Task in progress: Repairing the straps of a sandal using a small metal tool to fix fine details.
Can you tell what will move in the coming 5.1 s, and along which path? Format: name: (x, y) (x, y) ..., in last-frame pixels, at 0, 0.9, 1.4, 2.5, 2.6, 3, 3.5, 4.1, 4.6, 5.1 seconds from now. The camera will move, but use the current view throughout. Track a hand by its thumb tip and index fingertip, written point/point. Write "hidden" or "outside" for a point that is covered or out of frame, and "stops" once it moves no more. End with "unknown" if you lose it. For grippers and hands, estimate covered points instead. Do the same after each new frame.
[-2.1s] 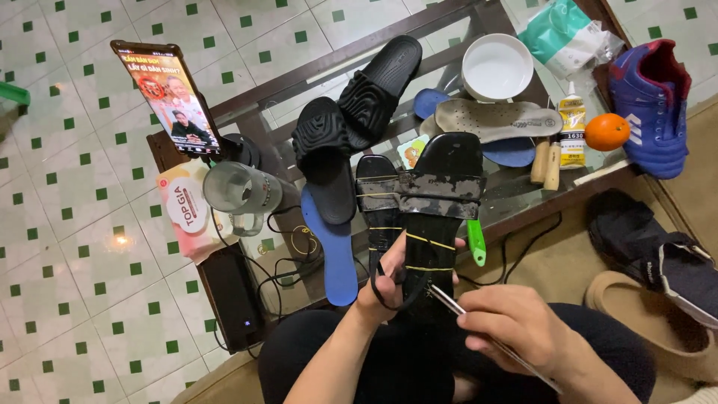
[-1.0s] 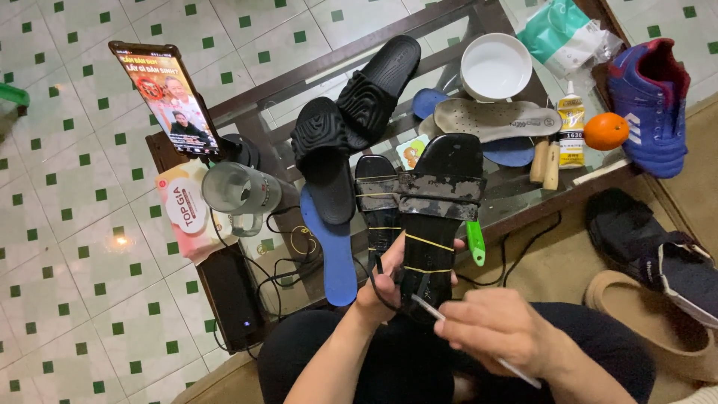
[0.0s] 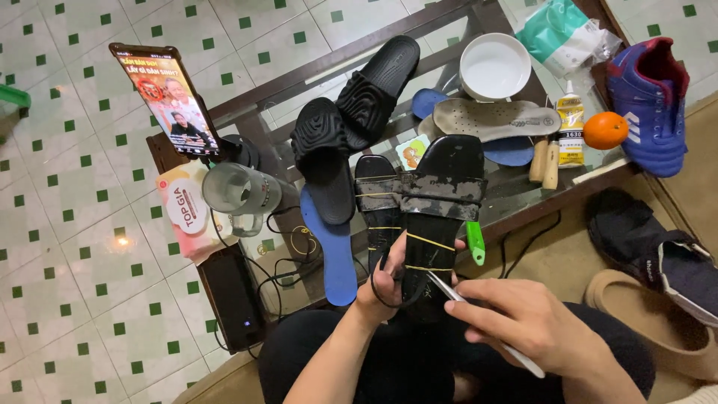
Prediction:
metal tweezers: (486, 324) (475, 332) (508, 356) (523, 251) (535, 248) (546, 227) (476, 283) (503, 283) (505, 265) (529, 298)
left hand: (380, 279)/(445, 239) (376, 278)/(443, 236) (379, 280)/(442, 236) (439, 292)/(445, 225) (439, 293)/(446, 225) (432, 286)/(444, 227) (437, 289)/(446, 227) (434, 294)/(447, 230) (436, 298)/(452, 237) (438, 301)/(456, 242)
right hand: (467, 329)/(452, 303) (457, 332)/(439, 319) (487, 363)/(469, 349) (504, 243)/(494, 231) (514, 241)/(506, 227) (526, 222)/(520, 206) (474, 295)/(458, 277) (506, 291)/(484, 284) (513, 265)/(489, 268) (527, 312)/(495, 287)

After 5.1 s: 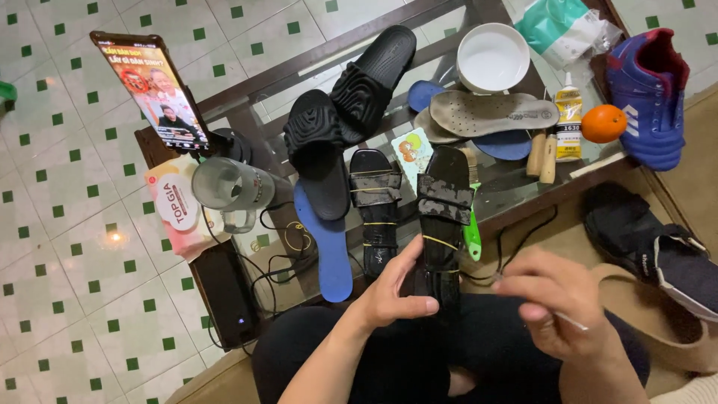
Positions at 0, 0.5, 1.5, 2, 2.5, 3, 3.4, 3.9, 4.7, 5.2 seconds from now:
black sandal with worn straps and yellow rubber bands: (442, 229) (443, 229) (440, 227) (438, 227) (421, 219) (422, 222) (419, 222) (420, 223) (427, 218) (424, 213)
metal tweezers: (530, 300) (507, 285) (496, 252) (495, 283) (498, 289) (484, 299) (461, 310) (489, 267) (476, 251) (476, 243)
left hand: (437, 302)/(455, 241) (433, 300)/(436, 233) (430, 298)/(450, 235) (434, 297)/(451, 236) (438, 286)/(425, 217) (429, 287)/(436, 231) (427, 285)/(433, 227) (429, 288)/(432, 226) (429, 295)/(418, 219) (429, 287)/(409, 236)
right hand: (529, 314)/(495, 288) (492, 289)/(471, 286) (500, 247)/(474, 257) (487, 285)/(464, 276) (501, 302)/(473, 287) (487, 311)/(460, 287) (451, 323)/(442, 298) (488, 269)/(465, 269) (485, 238)/(468, 255) (486, 231)/(467, 243)

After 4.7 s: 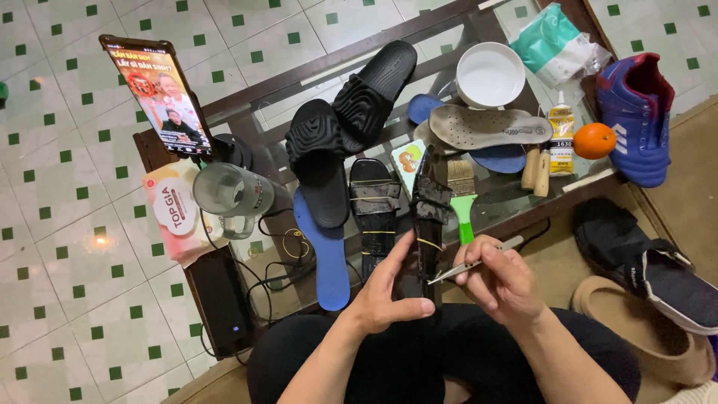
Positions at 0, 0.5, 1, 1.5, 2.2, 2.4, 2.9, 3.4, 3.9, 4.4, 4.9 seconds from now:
black sandal with worn straps and yellow rubber bands: (429, 227) (426, 222) (417, 225) (422, 227) (421, 231) (421, 232) (423, 236) (426, 243) stops
metal tweezers: (476, 260) (475, 252) (468, 256) (467, 260) (460, 260) (457, 263) (456, 261) (474, 270) (478, 330) (459, 335) (456, 341)
left hand: (431, 303)/(419, 228) (430, 295)/(411, 244) (433, 301)/(412, 277) (433, 298)/(418, 278) (427, 292)/(419, 278) (423, 289)/(414, 282) (415, 297)/(408, 260) (417, 296)/(413, 254) (415, 297)/(410, 252) (416, 302)/(410, 254) (420, 306)/(413, 258)
right hand: (485, 248)/(468, 263) (485, 240)/(467, 253) (480, 242)/(465, 256) (480, 245)/(464, 259) (471, 248)/(460, 258) (467, 251)/(455, 261) (467, 247)/(451, 259) (482, 265)/(461, 270) (477, 343)/(454, 320) (452, 346)/(440, 323) (443, 339)/(441, 327)

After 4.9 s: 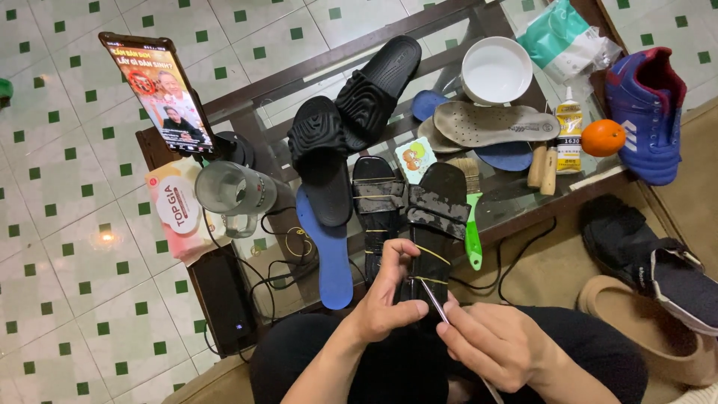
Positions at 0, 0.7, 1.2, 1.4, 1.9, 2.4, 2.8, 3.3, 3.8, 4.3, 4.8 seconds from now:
metal tweezers: (461, 342) (479, 279) (486, 277) (493, 315) (480, 316) (485, 314) (488, 308) (487, 288) (489, 291) (486, 328) (456, 332)
right hand: (448, 340)/(446, 328) (492, 272)/(467, 277) (505, 273)/(477, 273) (494, 327)/(469, 310) (483, 327)/(460, 310) (490, 324)/(464, 307) (482, 314)/(453, 296) (481, 289)/(453, 290) (482, 291)/(456, 285) (476, 334)/(453, 305) (443, 310)/(435, 308)

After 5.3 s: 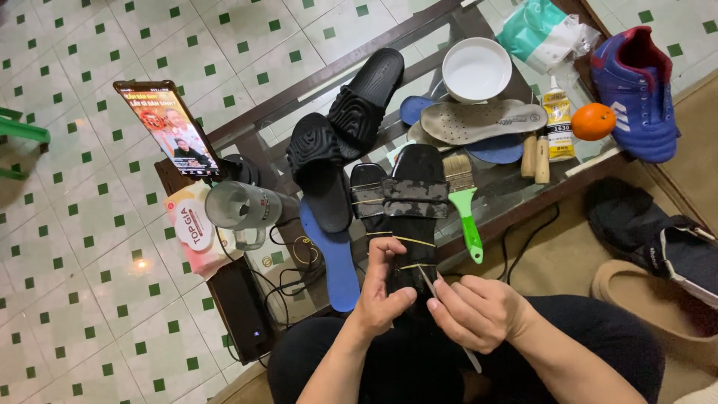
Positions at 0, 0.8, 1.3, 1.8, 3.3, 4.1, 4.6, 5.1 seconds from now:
metal tweezers: (450, 319) (474, 265) (468, 257) (464, 291) (468, 299) (482, 300) (459, 315) (472, 286)
right hand: (439, 312)/(432, 303) (464, 264)/(444, 266) (466, 254)/(445, 259) (453, 289)/(439, 278) (454, 299)/(436, 286) (471, 305)/(448, 296) (456, 326)/(432, 304) (470, 285)/(444, 288)

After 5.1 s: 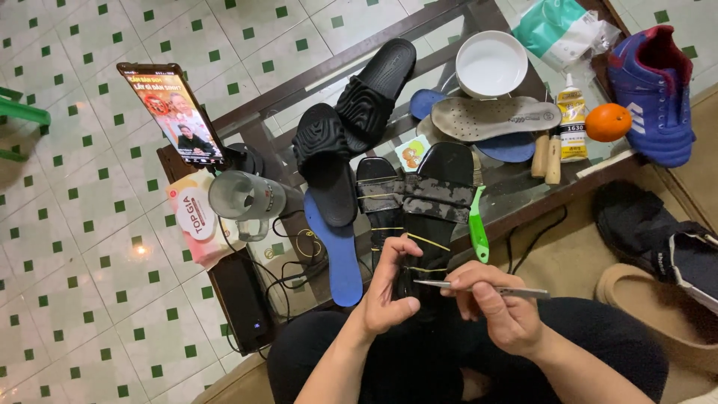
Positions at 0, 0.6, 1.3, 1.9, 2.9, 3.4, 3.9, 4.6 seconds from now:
metal tweezers: (481, 287) (485, 323) (473, 325) (478, 329) (488, 307) (492, 316) (473, 321) (470, 355)
left hand: (415, 300)/(418, 257) (419, 294)/(419, 251) (411, 297)/(417, 253) (415, 300)/(420, 257) (413, 301)/(422, 258) (409, 299)/(419, 258) (408, 301)/(418, 259) (395, 292)/(407, 253)
right hand: (479, 286)/(452, 288) (480, 332)/(454, 313) (469, 331)/(449, 311) (474, 337)/(448, 320) (472, 314)/(450, 301) (466, 317)/(444, 303) (450, 313)/(435, 299) (462, 372)/(442, 349)

